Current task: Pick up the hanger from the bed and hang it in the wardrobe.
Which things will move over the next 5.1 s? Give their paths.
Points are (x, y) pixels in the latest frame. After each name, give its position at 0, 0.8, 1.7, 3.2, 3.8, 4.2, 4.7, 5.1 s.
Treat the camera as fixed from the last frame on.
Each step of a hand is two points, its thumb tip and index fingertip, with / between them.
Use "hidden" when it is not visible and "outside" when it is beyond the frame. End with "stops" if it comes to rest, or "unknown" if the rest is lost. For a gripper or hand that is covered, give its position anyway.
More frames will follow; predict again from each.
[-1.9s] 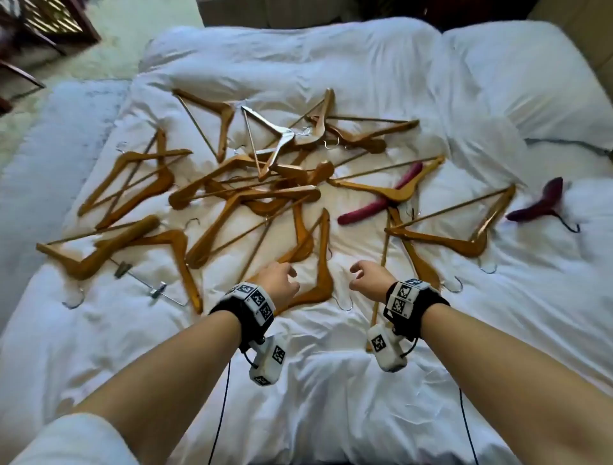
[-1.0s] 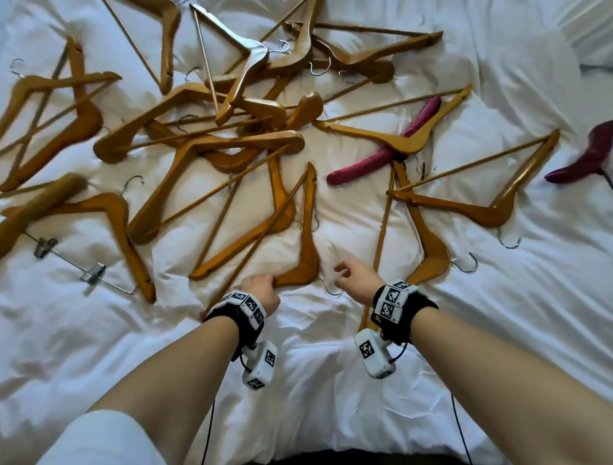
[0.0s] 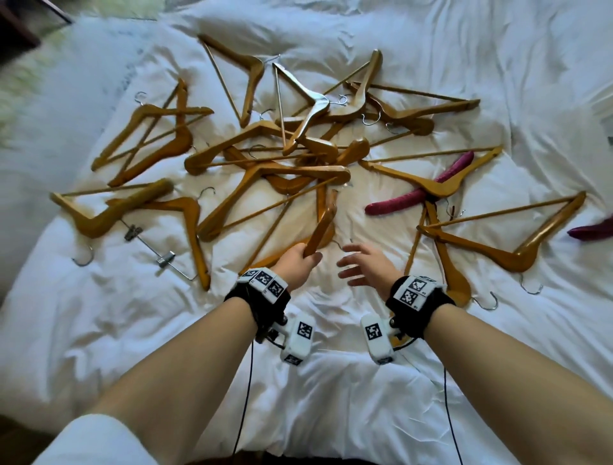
wooden hanger: (318, 235) (300, 254) outside hidden hidden hidden hidden hidden
left hand: (321, 252)/(318, 255) (307, 238)/(310, 248) outside unknown
right hand: (346, 257)/(341, 250) (290, 293)/(292, 267) (12, 395)/(18, 375) unknown

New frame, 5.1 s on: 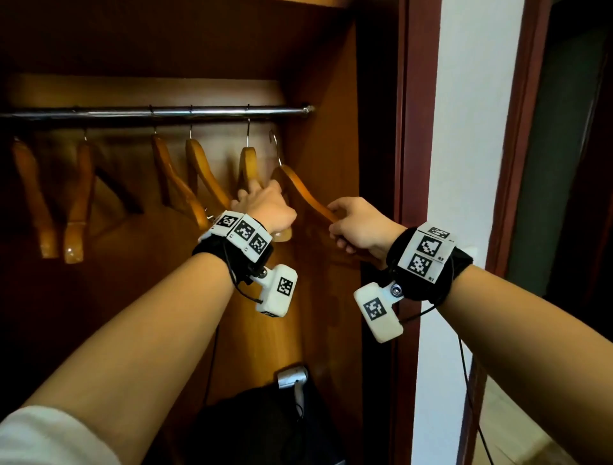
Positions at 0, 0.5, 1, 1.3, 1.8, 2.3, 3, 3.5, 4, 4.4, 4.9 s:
wooden hanger: (302, 194) (291, 164) (276, 151) (265, 162) (264, 171) (224, 174) (139, 184) (101, 186) (109, 187) (120, 188) (139, 203)
bunch of wooden hangers: (182, 187) (175, 185) (173, 181) (168, 183) (160, 185) (142, 183) (76, 177) (36, 179) (44, 181) (57, 189) (75, 203)
left hand: (286, 215)/(277, 193) (277, 218)/(272, 215) (262, 209)/(257, 200) (252, 206)/(242, 196) (258, 207)/(244, 195) (230, 202)/(218, 194) (150, 205)/(143, 199) (111, 209)/(104, 204) (121, 209)/(117, 205) (159, 220)/(149, 212) (236, 271)/(229, 246)
right hand: (334, 228)/(330, 203) (320, 195)/(318, 172) (306, 180)/(303, 158) (292, 187)/(287, 173) (271, 213)/(268, 200) (232, 212)/(223, 202) (157, 219)/(144, 213) (126, 223)/(113, 217) (131, 223)/(119, 213) (170, 232)/(165, 213) (244, 286)/(243, 264)

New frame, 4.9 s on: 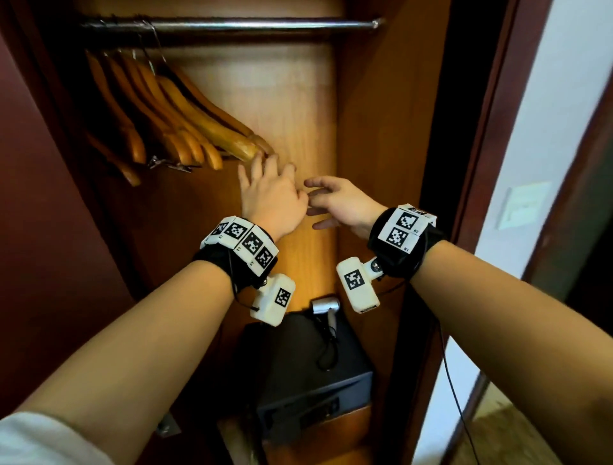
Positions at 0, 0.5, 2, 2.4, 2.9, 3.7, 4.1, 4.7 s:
left hand: (304, 191)/(295, 168) (489, 245)/(480, 223) unknown
right hand: (311, 204)/(307, 186) (501, 275)/(492, 248) unknown

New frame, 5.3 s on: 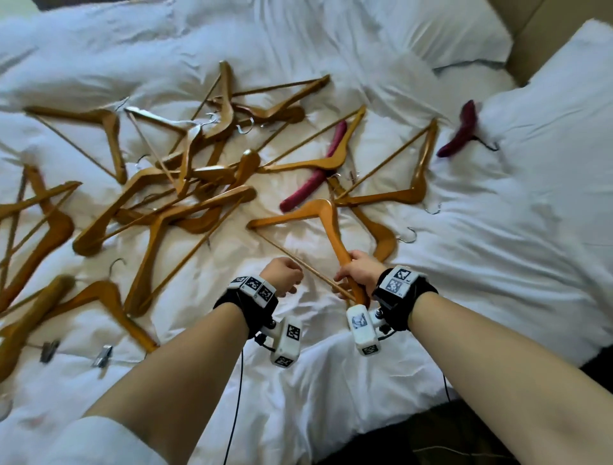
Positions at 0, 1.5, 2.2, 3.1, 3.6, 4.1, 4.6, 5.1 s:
wooden hanger: (316, 228) (104, 154) hidden hidden hidden hidden hidden hidden
left hand: (295, 276)/(299, 278) (113, 263)/(132, 261) unknown
right hand: (337, 280)/(335, 266) (223, 244)/(212, 237) unknown

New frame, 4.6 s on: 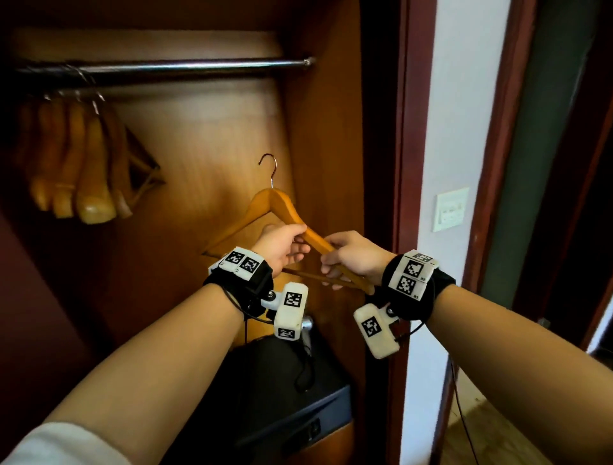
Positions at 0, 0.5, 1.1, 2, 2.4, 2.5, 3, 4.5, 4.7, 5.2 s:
wooden hanger: (278, 219) (233, 155) (200, 119) (182, 120) (162, 130) (158, 131) (164, 130) hidden hidden hidden
left hand: (305, 227)/(305, 232) (261, 171)/(259, 170) (228, 130)/(202, 122) (205, 144)/(211, 138) (167, 154)/(176, 146) (170, 160)/(180, 151) (196, 176)/(208, 167) unknown
right hand: (324, 261)/(320, 258) (282, 205)/(270, 195) (239, 154)/(229, 138) (214, 150)/(203, 152) (175, 168)/(168, 163) (176, 175)/(167, 167) (203, 185)/(198, 169) unknown

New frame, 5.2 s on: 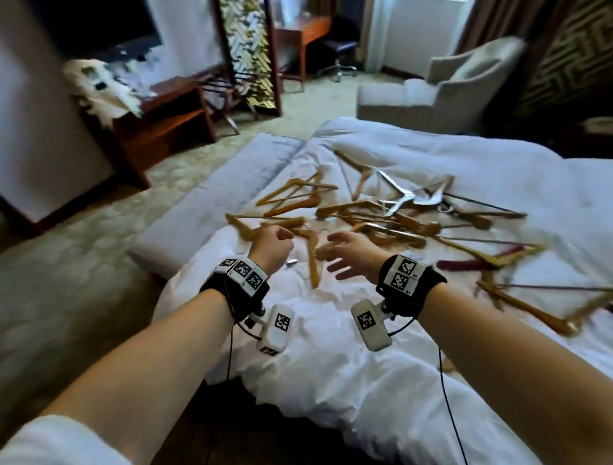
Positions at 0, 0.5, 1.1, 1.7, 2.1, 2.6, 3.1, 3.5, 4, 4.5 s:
wooden hanger: (479, 307) (479, 307) (479, 307) (479, 307) (495, 317) (521, 326) (570, 361) (607, 330) outside (593, 158)
left hand: (288, 244)/(293, 239) (428, 240)/(431, 238) (482, 296)/(484, 297) (450, 312)/(451, 314) (438, 313)/(440, 314) (466, 316)/(470, 318) (508, 354)/(514, 359) (564, 329)/(573, 333) outside outside
right hand: (322, 251)/(323, 241) (469, 252)/(467, 247) (525, 339)/(521, 336) (474, 346)/(473, 347) (463, 342)/(466, 345) (495, 354)/(495, 352) (556, 408)/(553, 401) (612, 391)/(611, 380) outside outside

